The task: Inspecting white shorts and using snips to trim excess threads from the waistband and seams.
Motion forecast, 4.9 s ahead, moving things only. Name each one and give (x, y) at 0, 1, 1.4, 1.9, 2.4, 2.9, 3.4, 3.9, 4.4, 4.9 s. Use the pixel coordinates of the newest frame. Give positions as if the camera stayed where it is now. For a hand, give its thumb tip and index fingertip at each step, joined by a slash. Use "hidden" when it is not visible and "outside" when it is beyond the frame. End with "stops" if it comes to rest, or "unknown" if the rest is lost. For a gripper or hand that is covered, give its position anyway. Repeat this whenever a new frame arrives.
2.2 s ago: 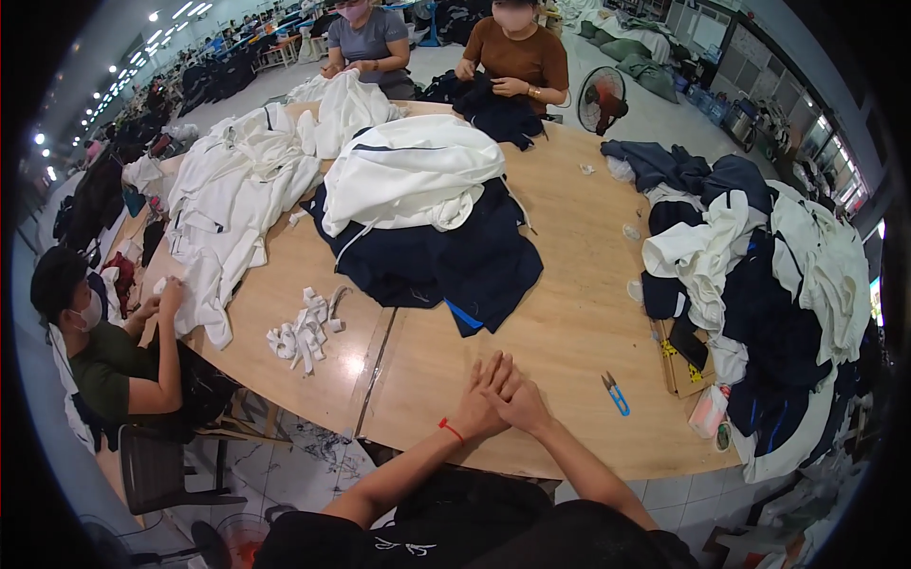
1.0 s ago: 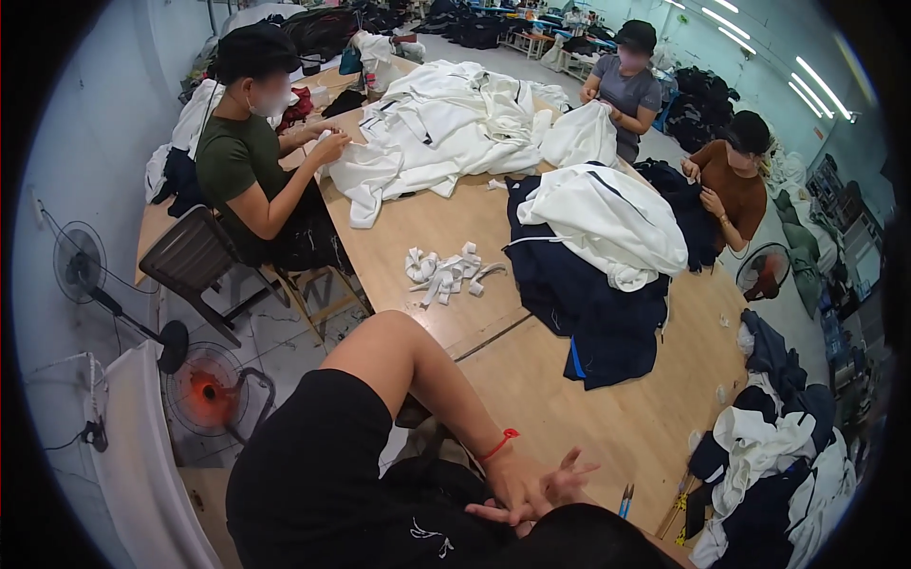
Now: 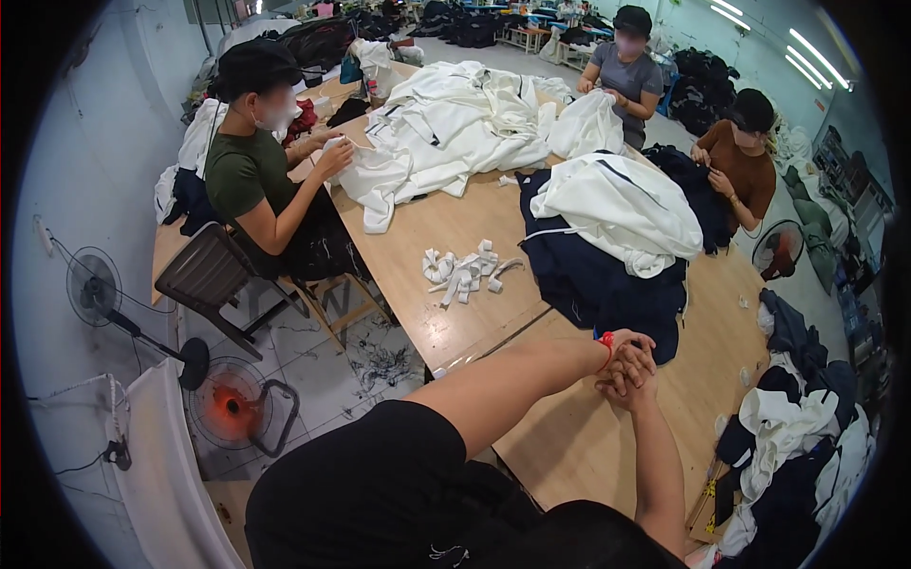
left hand: (641, 339)/(650, 348) (675, 340)/(672, 365) (671, 342)/(672, 364) (653, 356)/(659, 375) (614, 389)/(630, 406) (612, 392)/(629, 405) (610, 393)/(628, 404) (610, 396)/(628, 405) (602, 387)/(618, 401) (604, 366)/(625, 358)
right hand: (598, 391)/(610, 366) (616, 384)/(629, 354) (613, 381)/(627, 356) (613, 376)/(614, 360) (596, 388)/(590, 363) (597, 386)/(591, 362) (594, 385)/(595, 357) (596, 385)/(598, 355) (588, 385)/(584, 368) (596, 384)/(589, 371)

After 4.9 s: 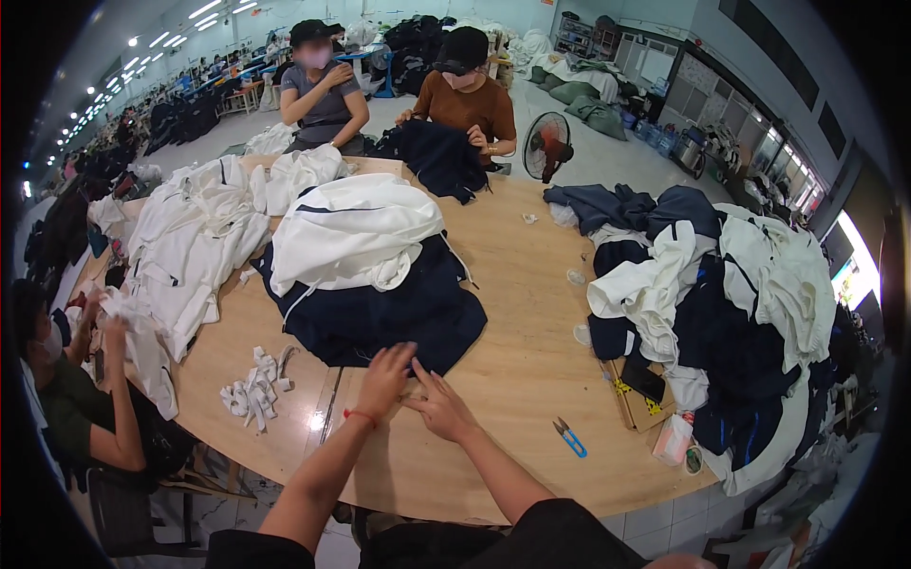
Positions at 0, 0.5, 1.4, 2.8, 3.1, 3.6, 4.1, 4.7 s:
white shorts: (354, 228) (354, 228) (354, 228) (376, 369) (371, 391) (371, 391) (390, 401) (385, 412)
left hand: (415, 384)/(425, 364) (501, 477)/(528, 467) (500, 501)/(526, 499) (414, 454)/(413, 442) (381, 433)/(357, 402) (399, 400)/(375, 377) (423, 338)/(422, 322) (365, 434)/(348, 417)
right hand: (419, 404)/(404, 398) (425, 399)/(416, 385) (628, 382)/(653, 373) (472, 450)/(505, 420) (458, 455)/(476, 425) (458, 454)/(472, 425) (460, 455)/(474, 428) (465, 466)/(472, 437)

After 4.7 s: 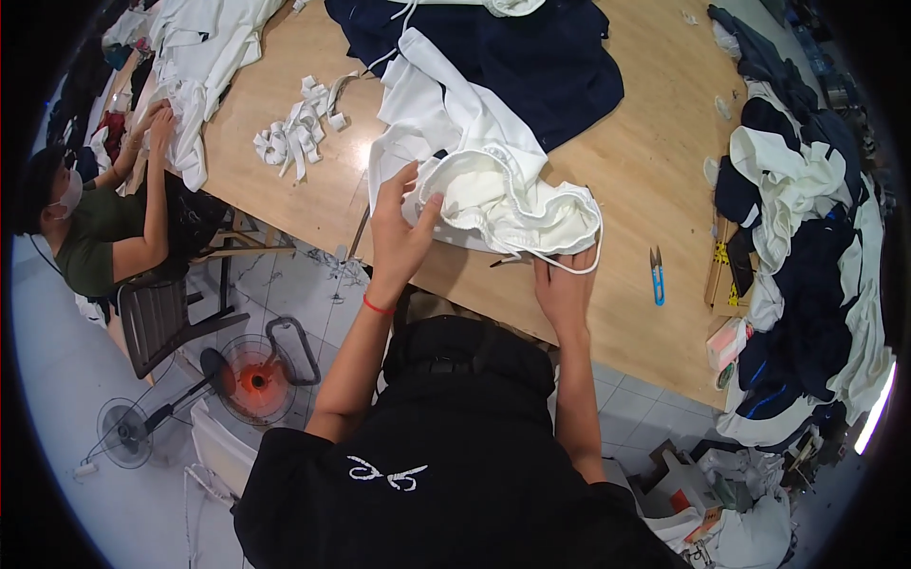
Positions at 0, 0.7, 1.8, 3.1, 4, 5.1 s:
white shorts: (470, 164) (467, 160) (470, 182) (497, 177) (489, 190) (494, 178)
left hand: (437, 189)/(418, 163) (426, 199)/(414, 198) (322, 203)/(310, 222) (444, 203)/(444, 177) (457, 481)/(512, 447) (506, 243)/(507, 235)
right hand: (542, 256)/(564, 224) (518, 283)/(515, 293) (646, 262)/(645, 220) (537, 271)/(542, 266) (628, 326)/(622, 319) (594, 296)/(593, 284)

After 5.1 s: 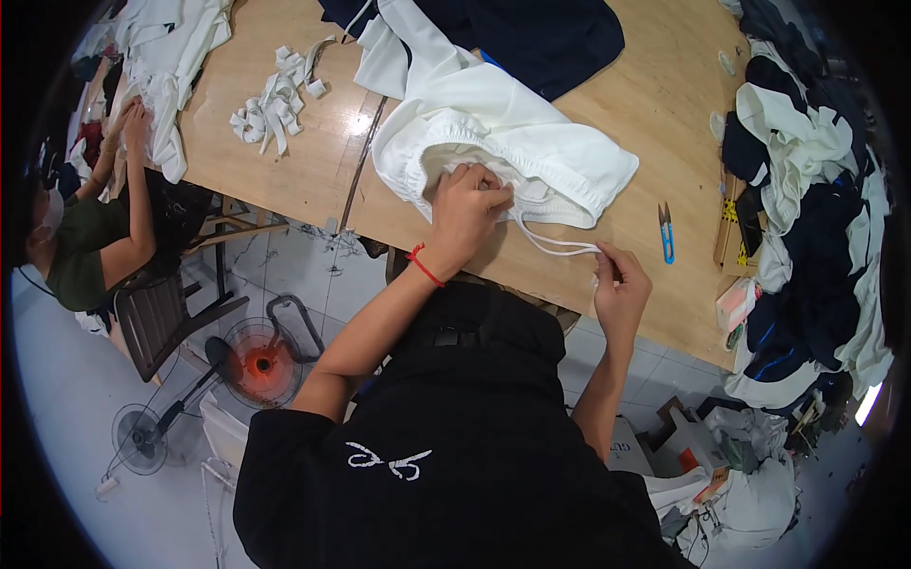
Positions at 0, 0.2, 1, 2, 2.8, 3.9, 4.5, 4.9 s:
blue thread snips: (666, 235) (666, 235) (666, 235) (667, 225) (522, 271) (534, 228) (668, 247) (684, 248)
left hand: (507, 203)/(508, 195) (502, 204)/(505, 199) (493, 207)/(490, 204) (489, 211)/(481, 209) (483, 191)/(476, 187) (492, 209)/(491, 204) (392, 169)/(358, 143) (447, 178)/(423, 147)
right hand: (603, 256)/(601, 244) (613, 252)/(611, 238) (579, 222)/(574, 204) (659, 235)/(661, 222) (547, 265)/(538, 262) (523, 232)/(535, 221) (658, 244)/(673, 241) (569, 220)/(600, 193)

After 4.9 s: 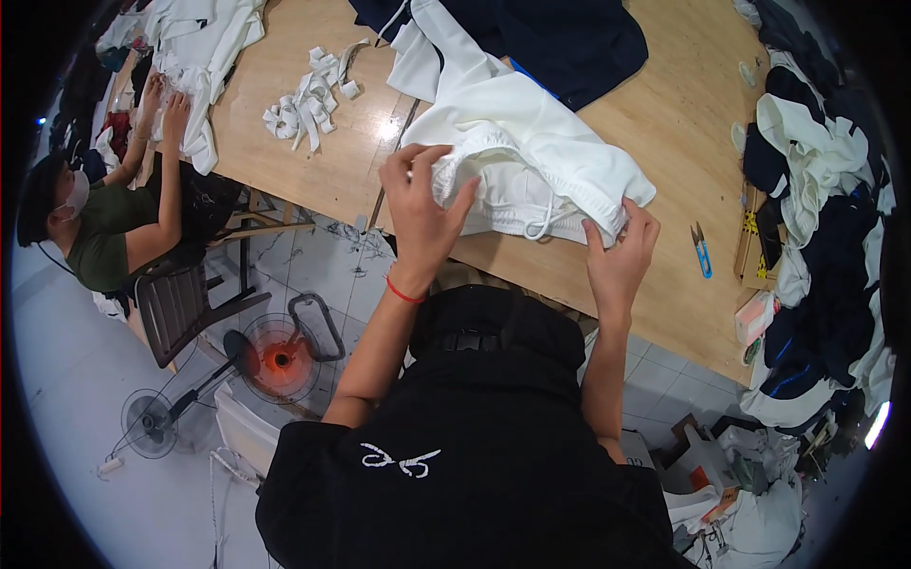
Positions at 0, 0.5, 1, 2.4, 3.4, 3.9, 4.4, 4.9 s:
white shorts: (515, 142) (513, 158) (492, 183) (509, 182) (508, 173) (507, 173) (498, 171) (515, 177)
blue thread snips: (702, 252) (702, 252) (702, 252) (702, 252) (702, 252) (702, 252) (694, 255) (621, 255)
left hand: (473, 181)/(451, 150) (501, 167)/(508, 180) (493, 180)/(511, 206) (541, 234)/(539, 237) (543, 228)/(539, 233) (537, 229)/(534, 226) (537, 247)/(538, 223) (547, 245)/(546, 221)
right hand: (592, 226)/(622, 200) (617, 237)/(640, 209) (572, 222)/(564, 215) (569, 249)/(590, 253) (559, 240)/(575, 236) (607, 229)/(621, 228) (693, 258)/(704, 250) (601, 257)/(622, 220)

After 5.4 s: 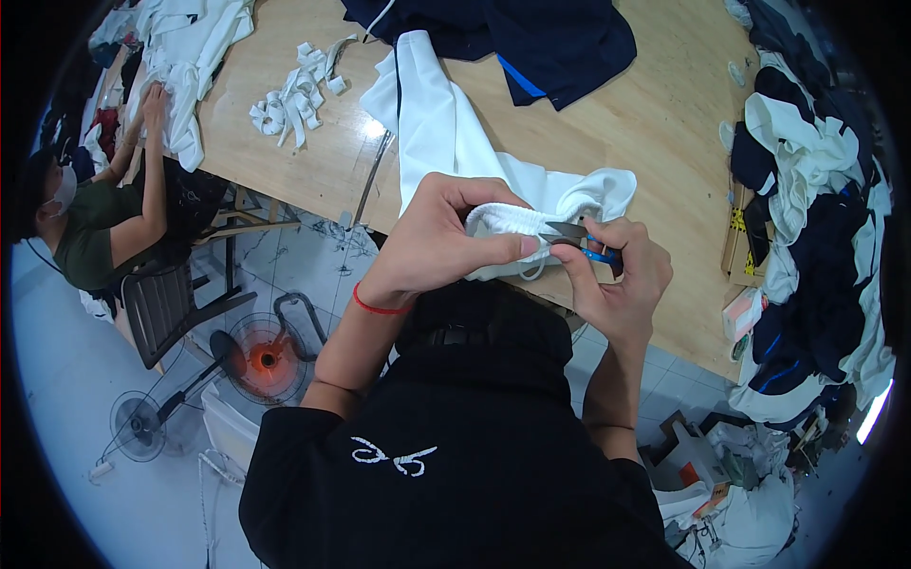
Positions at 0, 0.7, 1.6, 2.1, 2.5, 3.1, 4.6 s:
white shorts: (498, 171) (501, 167) (498, 167) (497, 168) (502, 168) (516, 181) (518, 188)
blue thread snips: (584, 243) (587, 239) (644, 237) (699, 233) (696, 240) (690, 256) (690, 256)
left hand: (533, 254)/(530, 230) (535, 245)/(534, 224) (531, 243)/(530, 225) (504, 219)/(507, 200) (498, 227)/(510, 192) (416, 164)/(366, 139) (439, 223)/(451, 188)
right hand: (549, 249)/(587, 228) (555, 242)/(590, 234) (602, 235)/(639, 190) (684, 207)/(690, 202) (644, 238)/(680, 218) (656, 229)/(707, 234) (641, 275)/(636, 247)

